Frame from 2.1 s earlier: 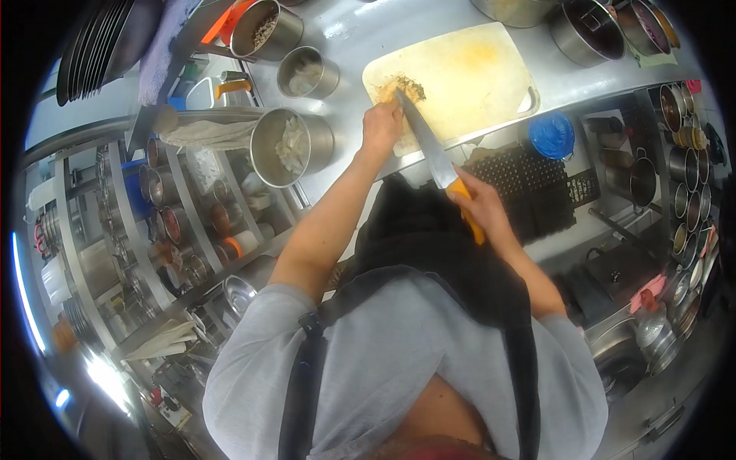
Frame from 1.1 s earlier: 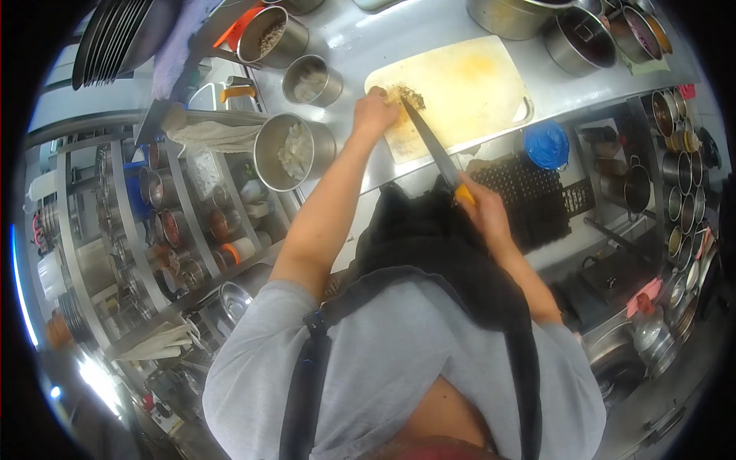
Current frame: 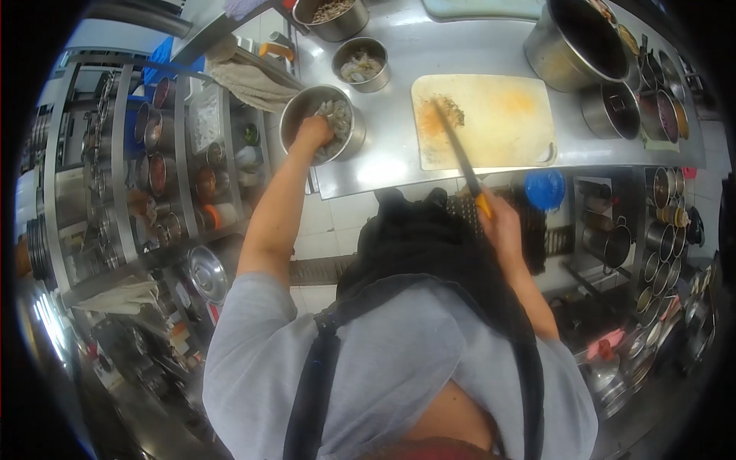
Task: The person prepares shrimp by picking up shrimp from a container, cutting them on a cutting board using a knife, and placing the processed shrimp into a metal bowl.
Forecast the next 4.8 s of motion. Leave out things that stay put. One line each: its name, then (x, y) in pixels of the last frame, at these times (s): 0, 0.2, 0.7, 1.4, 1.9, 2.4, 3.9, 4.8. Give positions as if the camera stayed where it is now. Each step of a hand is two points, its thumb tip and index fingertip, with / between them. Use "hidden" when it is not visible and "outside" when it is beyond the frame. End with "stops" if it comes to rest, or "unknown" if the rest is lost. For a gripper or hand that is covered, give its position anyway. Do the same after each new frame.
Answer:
raw peeled shrimp: hidden (324, 125) (404, 80) (433, 115) (432, 118) (439, 109) hidden hidden
raw peeled shrimp: hidden hidden hidden hidden hidden hidden (328, 121) (434, 108)
left hand: (326, 131)/(324, 128) (325, 127)/(323, 123) (401, 83)/(396, 77) (432, 118)/(435, 113) (435, 117)/(433, 116) (438, 114)/(432, 101) (325, 128)/(321, 122) (435, 110)/(434, 106)
right hand: (483, 210)/(486, 186) (482, 201)/(484, 176) (479, 202)/(483, 178) (466, 200)/(473, 175) (463, 205)/(470, 181) (477, 212)/(485, 187) (486, 211)/(490, 182) (478, 198)/(488, 173)

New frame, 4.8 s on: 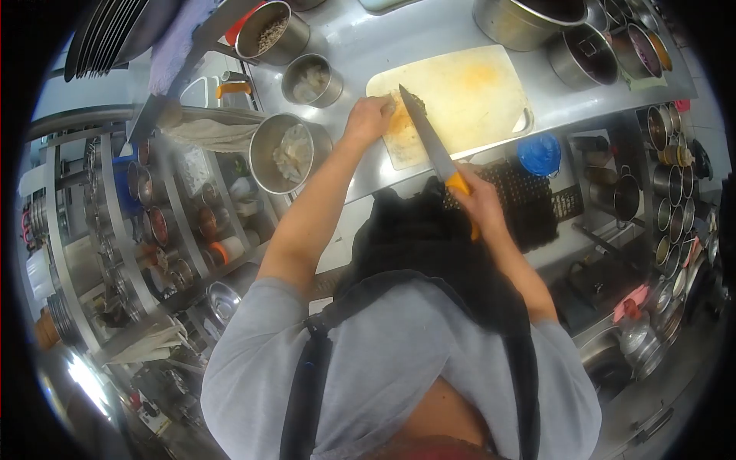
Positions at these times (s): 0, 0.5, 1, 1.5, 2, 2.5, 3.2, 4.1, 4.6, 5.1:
chef's knife with orange handle: (442, 160) (432, 168) (424, 162) (437, 170) (442, 176) (452, 176) (444, 166) (434, 164) stops
raw peeled shrimp: (390, 106) (388, 109) (392, 117) (393, 106) (392, 109) (347, 83) hidden hidden hidden hidden
raw peeled shrimp: hidden hidden hidden hidden hidden hidden (295, 147) (388, 107) (391, 109) (394, 112)
left hand: (390, 108)/(390, 104) (388, 116)/(391, 109) (392, 117)/(389, 110) (392, 108)/(385, 105) (393, 108)/(377, 98) (336, 79)/(329, 71) (297, 156)/(299, 147) (385, 113)/(389, 106) (389, 112)/(392, 106) (391, 113)/(390, 110)
right hand: (454, 188)/(458, 159) (444, 198)/(445, 171) (434, 196)/(437, 169) (452, 201)/(451, 174) (456, 209)/(458, 182) (467, 211)/(468, 186) (467, 201)/(465, 178) (446, 193)/(450, 166) (444, 197)/(446, 169) (442, 198)/(446, 169)

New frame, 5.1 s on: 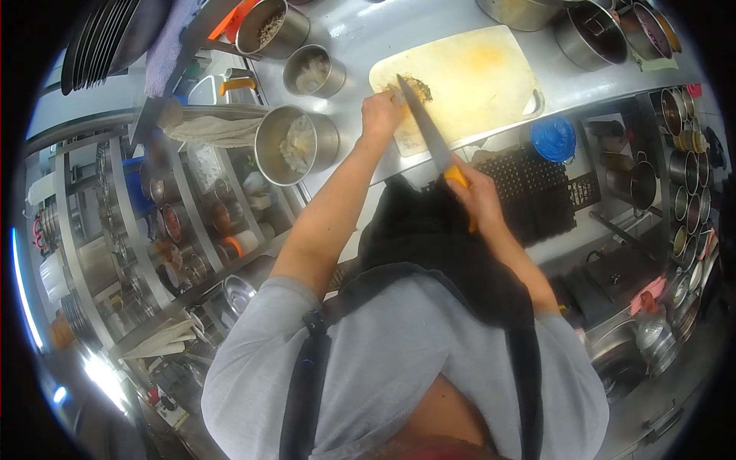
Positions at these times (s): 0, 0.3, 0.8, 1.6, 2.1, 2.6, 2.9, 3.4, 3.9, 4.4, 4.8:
raw peeled shrimp: (398, 98) (394, 90) (351, 75) hidden hidden hidden hidden hidden hidden hidden hidden
raw peeled shrimp: hidden hidden hidden (299, 138) (352, 103) (391, 93) (390, 97) (395, 104) (396, 99) (349, 76) hidden
left hand: (395, 99)/(394, 96) (395, 90)/(390, 84) (349, 73)/(342, 65) (298, 143)/(295, 138) (355, 111)/(350, 103) (389, 102)/(391, 99) (395, 104)/(394, 96) (395, 107)/(394, 104) (393, 101)/(392, 97) (345, 74)/(339, 68) (281, 111)/(281, 109)
right hand: (450, 184)/(454, 154) (458, 186)/(458, 156) (464, 187)/(463, 158) (467, 181)/(463, 151) (460, 181)/(456, 152) (458, 176)/(460, 145) (445, 178)/(448, 149) (443, 189)/(445, 160) (460, 185)/(462, 155) (462, 189)/(461, 158) (467, 186)/(463, 154)

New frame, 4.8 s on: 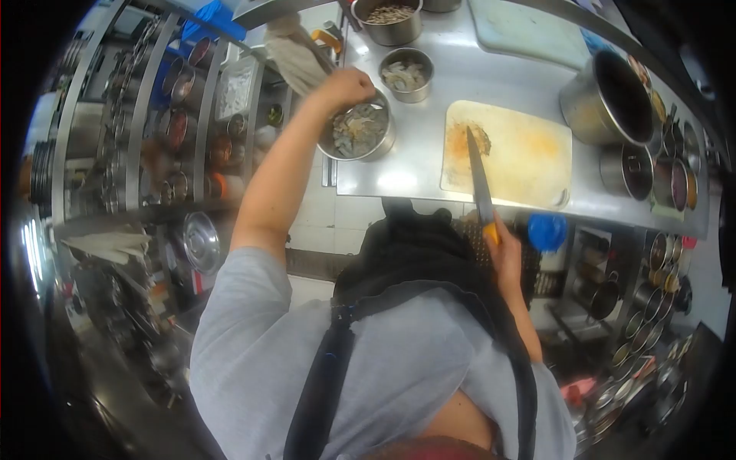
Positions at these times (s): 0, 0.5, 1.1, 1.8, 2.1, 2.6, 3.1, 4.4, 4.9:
raw peeled shrimp: hidden (358, 131) (366, 113) (472, 138) (472, 135) (468, 137) (467, 142) hidden hidden
left hand: (371, 91)/(369, 88) (346, 138)/(352, 138) (355, 116)/(360, 109) (469, 140)/(471, 132) (468, 137)/(472, 134) (466, 142)/(471, 134) (467, 144)/(467, 138) (398, 58)/(394, 57) (364, 117)/(361, 111)
right hand: (486, 238)/(496, 212) (489, 235)/(498, 210) (487, 237)/(495, 211) (490, 227)/(502, 205) (491, 222)/(503, 200) (478, 233)/(489, 211) (475, 233)/(485, 213) (489, 237)/(501, 214) (490, 235)/(500, 211)

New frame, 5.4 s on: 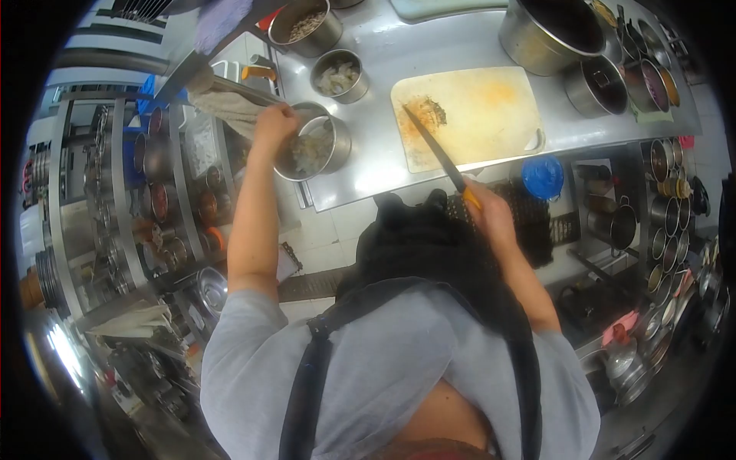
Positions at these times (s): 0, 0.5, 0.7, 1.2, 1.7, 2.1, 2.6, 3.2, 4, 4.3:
chef's knife with orange handle: (452, 171) (458, 169) (454, 171) (447, 181) (453, 176) (457, 179) (459, 176) (458, 173) (467, 168) (458, 172)
raw peeled shrimp: (299, 117) (415, 110) (418, 109) (416, 114) (418, 121) (420, 110) hidden hidden hidden hidden
raw peeled shrimp: hidden hidden hidden hidden hidden hidden hidden (328, 131) (418, 114) (421, 113)
left hand: (297, 119)/(292, 115) (412, 118)/(411, 106) (415, 115)/(416, 108) (418, 121)/(416, 115) (414, 121)/(413, 119) (421, 114)/(410, 103) (320, 77)/(316, 76) (327, 137)/(326, 132) (405, 112)/(403, 106) (420, 120)/(423, 117)
right hand: (470, 204)/(468, 179) (468, 199)/(473, 174) (460, 202)/(466, 178) (453, 211)/(458, 186) (456, 207)/(464, 180) (463, 210)/(469, 184) (468, 211)/(474, 183) (470, 207)/(476, 182) (477, 203)/(482, 177) (466, 202)/(472, 179)

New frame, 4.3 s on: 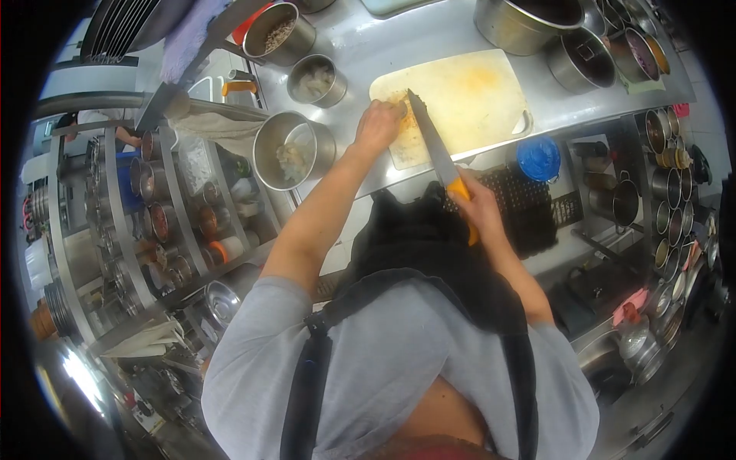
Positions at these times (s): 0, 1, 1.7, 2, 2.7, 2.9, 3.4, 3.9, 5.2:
raw peeled shrimp: (400, 108) (406, 116) (334, 81) hidden hidden hidden hidden hidden hidden
raw peeled shrimp: hidden hidden hidden hidden (289, 141) (281, 132) (396, 104) (395, 117) (402, 120)
left hand: (399, 116)/(403, 112) (403, 118)/(401, 117) (333, 76)/(329, 66) (281, 123)/(277, 121) (287, 146)/(285, 143) (284, 128)/(283, 128) (395, 109)/(392, 106) (396, 124)/(396, 110) (400, 123)/(394, 121)
right hand: (454, 194)/(459, 169) (455, 199)/(462, 173) (463, 206)/(466, 178) (463, 204)/(465, 175) (464, 199)/(465, 170) (461, 200)/(459, 174) (461, 189)/(464, 163) (440, 189)/(443, 163) (458, 205)/(460, 178)

